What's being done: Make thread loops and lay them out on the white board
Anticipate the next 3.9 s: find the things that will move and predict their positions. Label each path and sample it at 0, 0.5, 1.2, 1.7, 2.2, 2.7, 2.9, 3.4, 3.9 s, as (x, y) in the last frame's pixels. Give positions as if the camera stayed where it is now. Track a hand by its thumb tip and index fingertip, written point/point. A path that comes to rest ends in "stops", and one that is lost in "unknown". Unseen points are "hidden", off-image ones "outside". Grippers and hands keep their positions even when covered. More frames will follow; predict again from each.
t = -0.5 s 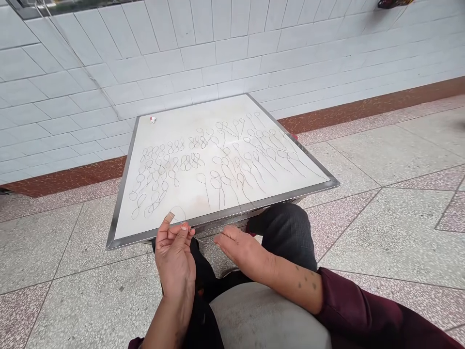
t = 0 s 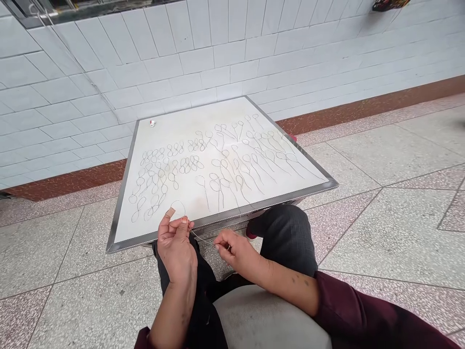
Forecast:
thin green thread: (195, 234) (194, 231) (195, 231) (213, 232) (219, 240) (219, 241) (216, 240) (216, 236) (218, 242)
left hand: (187, 217)/(173, 210) (191, 219)/(176, 211) (194, 219)/(180, 209) (214, 232)/(199, 211) (221, 239)/(206, 215) (221, 239)/(208, 218) (215, 236)/(203, 219) (214, 235)/(200, 219) (219, 242)/(209, 220)
right hand: (218, 246)/(215, 247) (211, 246)/(211, 248) (214, 252)/(212, 239) (216, 232)/(212, 229) (217, 237)/(216, 235) (216, 236)/(215, 235) (216, 236)/(211, 232) (217, 232)/(216, 222) (219, 241)/(218, 244)

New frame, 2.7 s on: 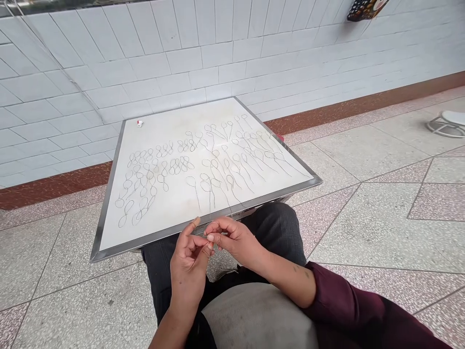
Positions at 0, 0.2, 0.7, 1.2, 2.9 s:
right hand: (207, 238)/(206, 237) (207, 237)/(202, 234) (208, 233)/(207, 224) (210, 242)/(209, 246) unknown

